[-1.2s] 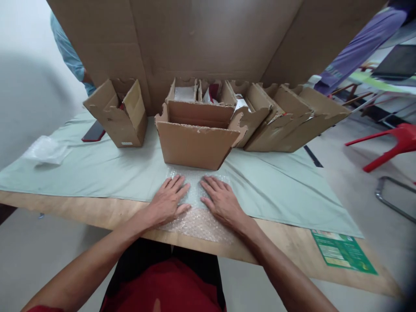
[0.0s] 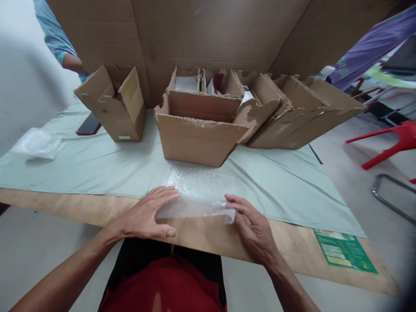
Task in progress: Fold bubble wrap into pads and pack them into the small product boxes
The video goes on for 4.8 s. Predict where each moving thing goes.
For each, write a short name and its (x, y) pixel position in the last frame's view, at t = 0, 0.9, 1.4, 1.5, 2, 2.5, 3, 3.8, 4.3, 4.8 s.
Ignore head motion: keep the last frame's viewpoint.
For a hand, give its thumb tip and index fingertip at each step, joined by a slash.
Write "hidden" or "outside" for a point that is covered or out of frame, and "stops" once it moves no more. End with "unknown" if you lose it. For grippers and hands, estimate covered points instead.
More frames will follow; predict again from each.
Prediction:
clear bubble wrap sheet: (197, 196) (198, 200) (199, 198) (196, 197) (185, 208) (186, 205) (182, 187) (181, 195) (179, 194) (179, 199)
left hand: (173, 231)/(180, 195) (173, 192)/(170, 195) (166, 194)/(164, 184) (165, 194)/(162, 189) (163, 174)/(171, 168) (177, 209)/(185, 205) (167, 199)/(170, 185) (170, 206)/(175, 206) (171, 192)/(173, 191) (170, 194)/(174, 187)
right hand: (233, 209)/(223, 207) (233, 200)/(230, 203) (226, 193)/(228, 185) (222, 190)/(224, 184) (211, 226)/(208, 206) (200, 233)/(192, 232) (194, 198)/(196, 182) (191, 202)/(185, 203) (190, 204)/(182, 201) (188, 203)/(181, 195)

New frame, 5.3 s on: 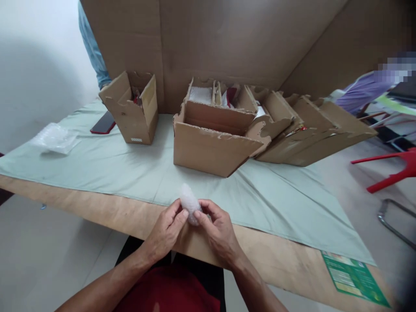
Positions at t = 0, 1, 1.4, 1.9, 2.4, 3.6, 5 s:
clear bubble wrap sheet: (190, 204) (303, 169) (244, 130) (232, 141) (236, 141) (236, 141) hidden
cardboard box with red packets: (216, 140) (220, 141) (215, 141) (210, 137) (214, 145) (170, 165) (166, 122)
left hand: (186, 209)/(193, 206) (196, 151)/(203, 151) (196, 158)/(202, 157) (188, 159)/(192, 143) unknown
right hand: (197, 210)/(191, 205) (307, 171)/(316, 165) (249, 128)/(252, 126) (233, 138)/(237, 138) (239, 158)/(241, 148) (211, 200)/(217, 177) (176, 151)/(180, 145)

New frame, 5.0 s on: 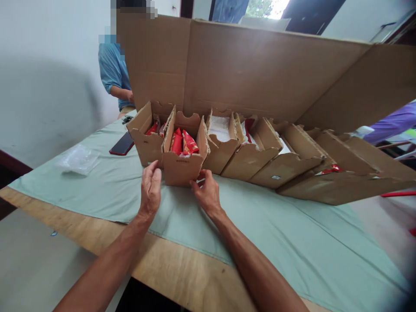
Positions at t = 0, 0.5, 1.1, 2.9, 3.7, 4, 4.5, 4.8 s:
cardboard box with red packets: (184, 152) (184, 142) (186, 139) stops
cardboard box with red and white packets: (150, 133) (150, 133) (150, 133) (137, 168) (226, 202) (235, 180) (243, 175) (242, 174)
left hand: (158, 169)/(159, 162) (175, 179)/(168, 163) (185, 184)/(179, 163) (215, 306)/(222, 284) (187, 218)/(185, 198) (193, 200)/(195, 178) (87, 163)/(67, 152) (68, 159)/(68, 159)
right hand: (192, 181)/(196, 174) (192, 174)/(193, 165) (192, 176)/(191, 167) (171, 176)/(165, 181) (242, 240)/(244, 219) (246, 209)/(249, 200) (241, 210)/(245, 206) (240, 210)/(245, 206)

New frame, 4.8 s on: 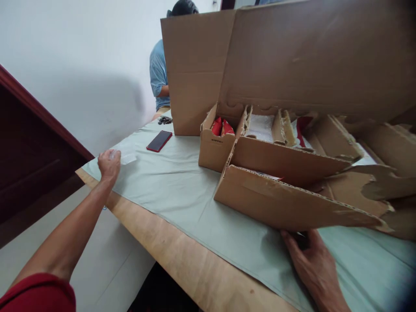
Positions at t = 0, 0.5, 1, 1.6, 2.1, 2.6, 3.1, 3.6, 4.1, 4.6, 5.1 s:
clear bubble wrap sheet: (122, 156) (204, 218) (248, 255) (243, 274) (247, 281) (249, 290) (244, 287) (247, 293) (250, 295) (248, 273) (248, 272)
cardboard box with red and white packets: (289, 186) (277, 193) stops
left hand: (118, 153)/(118, 153) (197, 220)/(194, 220) (236, 241)/(229, 235) (221, 227)/(218, 220) (236, 256)/(231, 244) (217, 236)/(214, 216) (225, 273)/(232, 247) (217, 294)/(230, 272) (198, 311)/outside (206, 274)/(208, 268) (211, 244)/(205, 251)
right hand: (282, 230)/(289, 226) (324, 255)/(313, 245) (331, 296)/(305, 278) (276, 301)/(267, 278) (276, 256)/(276, 235) (306, 289)/(305, 279) (256, 274)/(251, 247) (286, 308)/(276, 281) outside outside (295, 305)/(292, 308)

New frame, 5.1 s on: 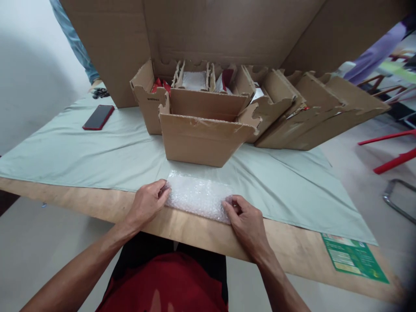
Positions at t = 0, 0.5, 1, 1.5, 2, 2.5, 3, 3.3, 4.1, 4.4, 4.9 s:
clear bubble wrap sheet: (198, 197) (198, 197) (194, 203) (194, 203) (190, 203) (191, 196) (193, 194) (192, 193) (195, 196) (192, 202) (193, 211)
left hand: (167, 189)/(164, 196) (168, 187)/(165, 188) (175, 173)/(179, 164) (189, 233)/(196, 224) (183, 234)/(192, 226) (181, 218)/(188, 211) (182, 218)/(187, 210) (180, 216)/(186, 212) (181, 198)/(181, 193) (184, 210)/(184, 194) (190, 221)/(195, 202)
right hand: (225, 201)/(225, 205) (221, 190)/(223, 189) (212, 219)/(212, 210) (211, 217)/(209, 199) (207, 222)/(199, 216) (202, 218)/(198, 202) (201, 208)/(198, 197) (202, 221)/(196, 211) (202, 214)/(195, 204) (200, 209)/(197, 200) (193, 233)/(202, 192)

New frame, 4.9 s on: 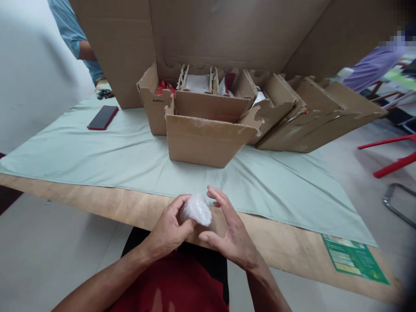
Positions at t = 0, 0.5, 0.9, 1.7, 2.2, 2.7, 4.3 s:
clear bubble wrap sheet: (196, 210) (207, 217) (209, 218) (244, 105) (221, 125) stops
cardboard box with red and white packets: (209, 131) (209, 131) (209, 131) (208, 122) (205, 122) (208, 119) (194, 164)
left hand: (194, 219)/(198, 201) (197, 232)/(205, 213) (196, 226)/(206, 205) (190, 146)/(197, 144) (187, 147)/(196, 144) (181, 143)/(160, 110) (166, 170)/(158, 155)
right hand: (197, 231)/(205, 191) (209, 219)/(208, 207) (222, 221)/(218, 208) (252, 112)/(248, 102) (230, 124)/(229, 127) (273, 122)/(272, 114) (218, 193)/(226, 170)

